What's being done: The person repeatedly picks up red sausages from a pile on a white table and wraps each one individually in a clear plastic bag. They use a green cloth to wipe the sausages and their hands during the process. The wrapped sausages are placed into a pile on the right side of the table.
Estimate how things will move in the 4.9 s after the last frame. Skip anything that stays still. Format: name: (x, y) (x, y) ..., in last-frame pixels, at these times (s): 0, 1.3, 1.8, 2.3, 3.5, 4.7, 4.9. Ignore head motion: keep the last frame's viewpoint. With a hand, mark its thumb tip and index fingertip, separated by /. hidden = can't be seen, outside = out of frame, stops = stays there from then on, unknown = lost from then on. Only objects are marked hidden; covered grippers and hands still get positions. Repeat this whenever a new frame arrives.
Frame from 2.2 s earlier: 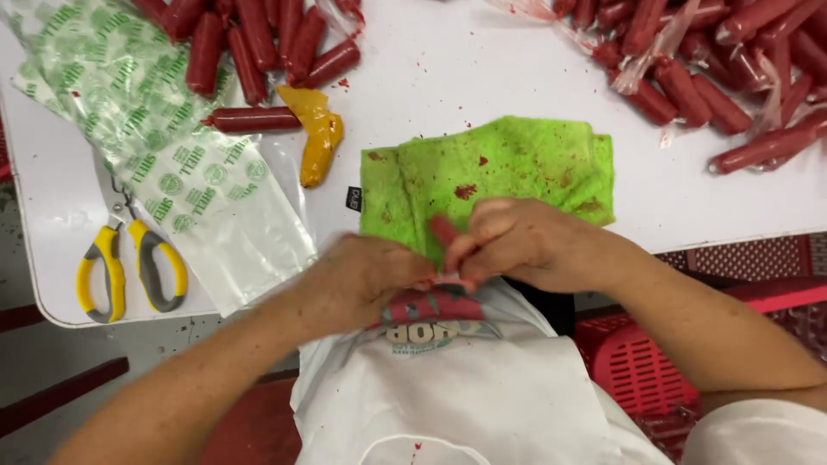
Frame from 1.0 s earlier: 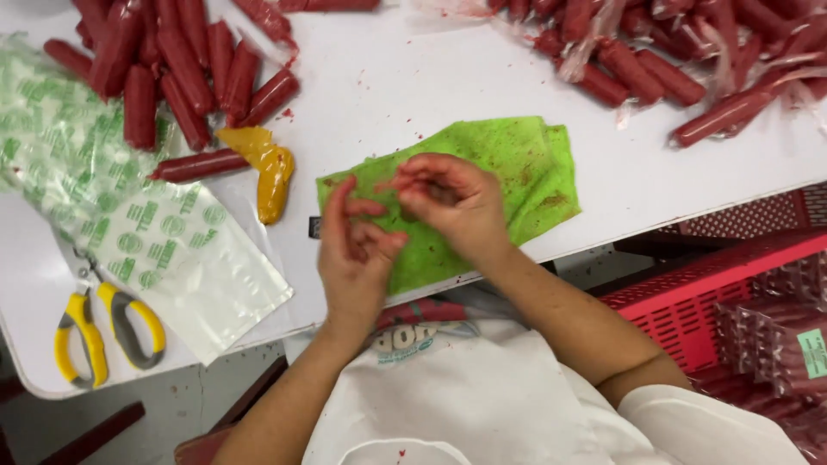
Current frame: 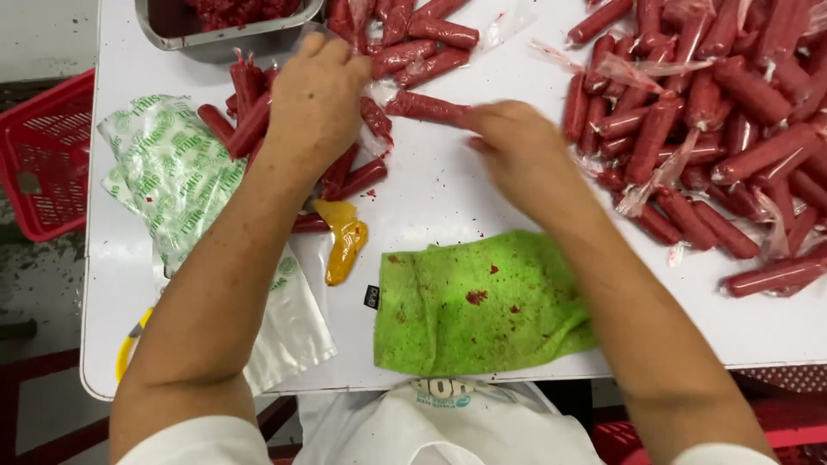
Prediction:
red sausage in clear casing: (429, 110) (444, 326) (443, 325) (462, 294) (484, 293) hidden hidden
red sausage in clear casing: (373, 116) (373, 116) (373, 116) (373, 116) (373, 116) (432, 88) (446, 201)
left hand: (339, 90)/(361, 75) (417, 386)/(435, 393) (471, 324)/(481, 340) (492, 347)/(460, 297) (479, 318)/(484, 263) (396, 141)/(406, 137) (404, 136)/(376, 150)
right hand: (478, 138)/(465, 118) (433, 378)/(443, 374) (486, 313)/(488, 308) (487, 316)/(468, 308) (482, 303)/(462, 282) (438, 131)/(411, 96) (434, 183)/(438, 214)

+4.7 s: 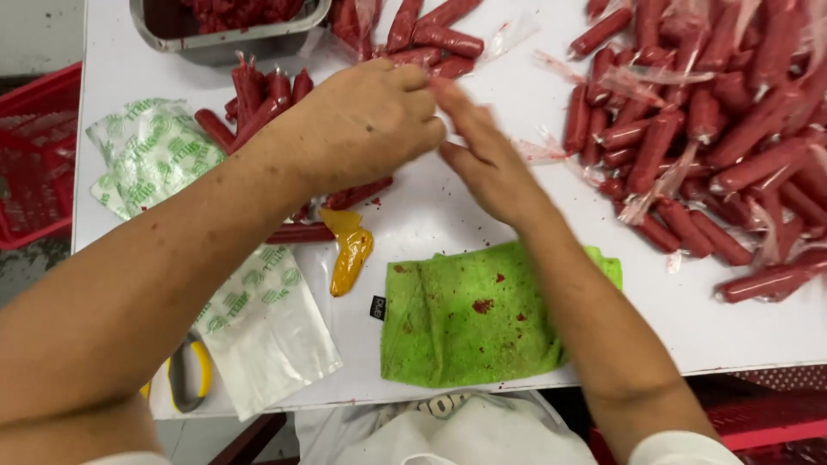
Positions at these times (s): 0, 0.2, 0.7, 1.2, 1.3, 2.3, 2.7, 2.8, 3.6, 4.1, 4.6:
red sausage in clear casing: (442, 93) (455, 214) (452, 343) (448, 435) (448, 403) (500, 360) (499, 324) (508, 312) (542, 241) (814, 77) hidden
red sausage in clear casing: (452, 67) (452, 67) (452, 67) (452, 67) (452, 67) (452, 67) (452, 67) (452, 67) (452, 67) (444, 76) (520, 283)
left hand: (409, 145)/(419, 141) (428, 141)/(399, 155) (435, 392)/(440, 403) (438, 375)/(454, 376) (456, 358)/(466, 353) (497, 377)/(484, 334) (478, 341)/(427, 276) (482, 316)/(474, 278) (480, 148)/(476, 148) (504, 58)/(508, 65) (646, 215)/(647, 222)
right hand: (459, 136)/(427, 101) (457, 188)/(458, 219) (433, 400)/(440, 393) (471, 420)/(477, 424) (476, 371)/(479, 377) (501, 336)/(493, 362) (465, 322)/(480, 300) (477, 307)/(517, 282) (528, 242)/(521, 237) (773, 97)/(778, 44) (566, 245)/(551, 228)

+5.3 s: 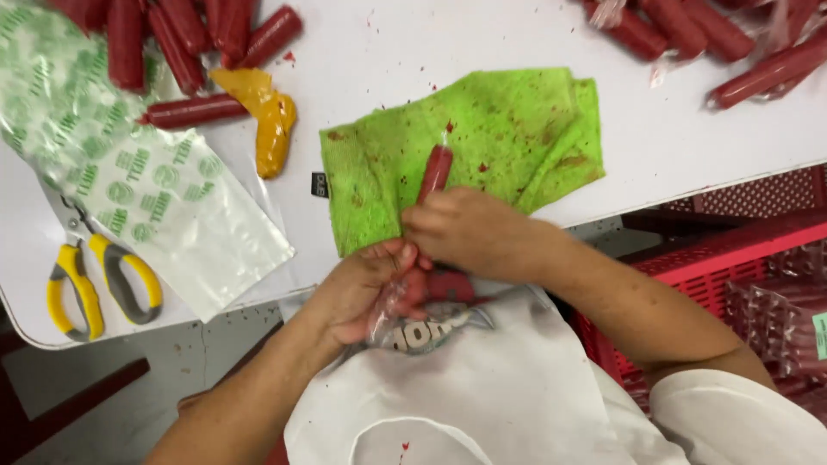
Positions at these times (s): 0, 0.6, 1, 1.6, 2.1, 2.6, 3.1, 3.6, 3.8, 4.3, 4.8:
red sausage in clear casing: (434, 178) (409, 194) (430, 162) (458, 137) hidden hidden hidden hidden hidden hidden hidden
red sausage in clear casing: outside outside outside outside outside (358, 21) (424, 183) (377, 258) (375, 169) (417, 178) (449, 136)
left hand: (417, 257)/(426, 272) (432, 172)/(452, 189) (437, 143)/(400, 167) (477, 105)/(489, 95) outside outside (289, 254)/(345, 280) (387, 226)/(398, 222) (406, 173)/(416, 188) (441, 218)/(409, 163) (417, 128)/(421, 113)
right hand: (423, 246)/(428, 248) (457, 167)/(460, 159) (450, 167)/(430, 170) (463, 129)/(486, 121) outside outside (398, 251)/(385, 260) (406, 239)/(402, 238) (404, 162)/(403, 159) (438, 174)/(409, 191) (407, 137)/(430, 104)

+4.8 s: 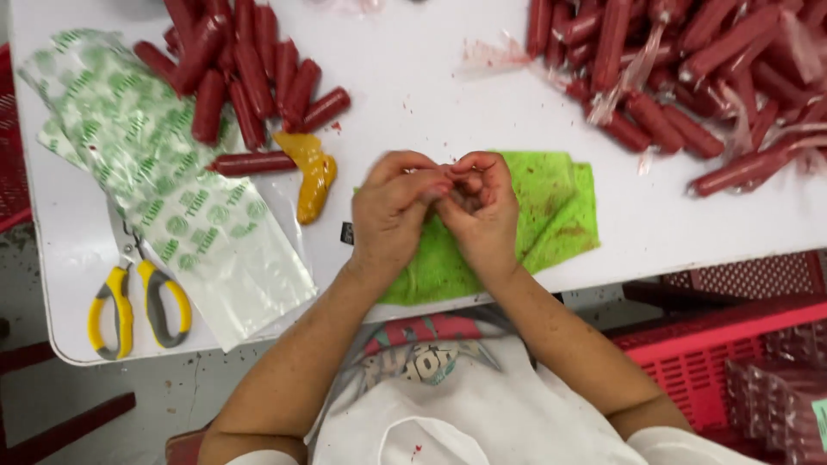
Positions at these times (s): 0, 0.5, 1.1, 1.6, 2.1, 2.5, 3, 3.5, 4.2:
red sausage in clear casing: (465, 194) (638, 0) (568, 153) stops
red sausage in clear casing: hidden outside (443, 193) (450, 157) (427, 258) (474, 246) (450, 326) (427, 210) (479, 220)
left hand: (443, 187)/(447, 175) outside (429, 177)/(434, 153) (457, 143)/(474, 124) (395, 325)/(423, 322) (424, 382)/(450, 357) (429, 328)/(427, 320) (437, 230)/(443, 243) (457, 217)/(434, 184)
right hand: (432, 192)/(453, 167) outside (461, 116)/(443, 95) (455, 186)/(435, 193) (424, 305)/(416, 302) (480, 313)/(468, 307) (492, 337)/(468, 345) (467, 228)/(463, 230) (448, 220)/(470, 201)

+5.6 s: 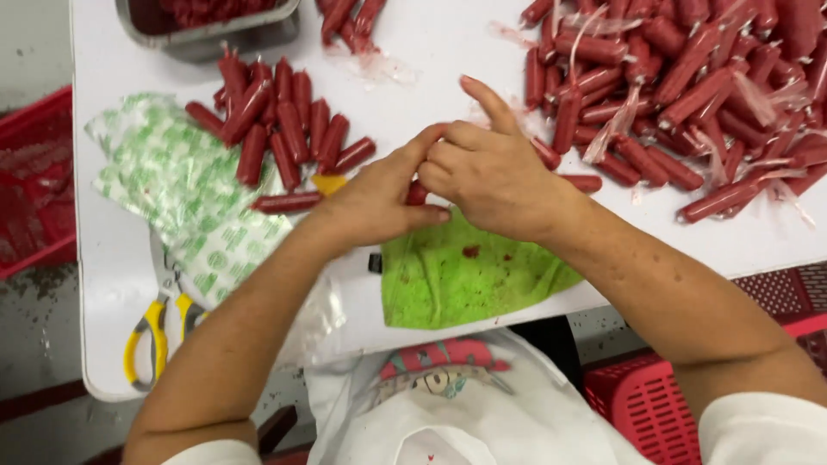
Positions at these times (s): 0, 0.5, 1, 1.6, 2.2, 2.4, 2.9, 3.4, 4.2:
red sausage in clear casing: (416, 192) (333, 256) (237, 224) (342, 287) (459, 319) (457, 224) (469, 245) (494, 227) hidden
red sausage in clear casing: (368, 14) (368, 14) (368, 14) (368, 14) (368, 14) (368, 14) (368, 14) (368, 14) (465, 187)
left hand: (450, 211)/(442, 130) (360, 286)/(349, 191) (244, 223)/(260, 221) (311, 273)/(345, 258) (454, 287)/(466, 289) (472, 268)/(478, 268) (491, 274)/(463, 254) (479, 142)/(496, 149) (478, 78)/(490, 86)
right hand: (452, 155)/(451, 174) (383, 245)/(376, 244) outside (417, 228)/(422, 234) (501, 300)/(501, 301) (474, 249)/(470, 251) (477, 248)/(467, 240) (478, 202)/(474, 196) (466, 136)/(448, 135)

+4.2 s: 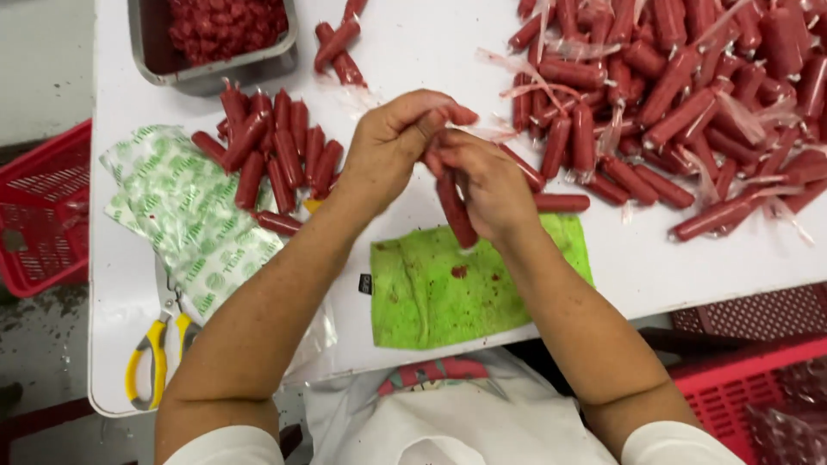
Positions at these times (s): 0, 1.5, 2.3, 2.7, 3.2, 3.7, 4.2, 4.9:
red sausage in clear casing: (454, 207) (435, 229) (476, 255) (464, 288) (564, 53) hidden hidden hidden
red sausage in clear casing: (336, 44) (336, 44) (336, 44) (336, 44) (336, 44) (334, 36) (440, 218) (432, 273)
left hand: (446, 109)/(459, 116) (453, 267)/(456, 276) (459, 263)/(450, 238) (430, 219)/(431, 223) (347, 73)/(357, 79) (339, 84)/(349, 82) (440, 117)/(446, 127) (425, 311)/(462, 358)
right hand: (443, 160)/(428, 160) (456, 247)/(452, 254) (447, 258)/(472, 237) (439, 252)/(433, 257) (541, 79)/(531, 49) (443, 198)/(431, 176) (452, 190)/(434, 196) (437, 332)/(421, 323)

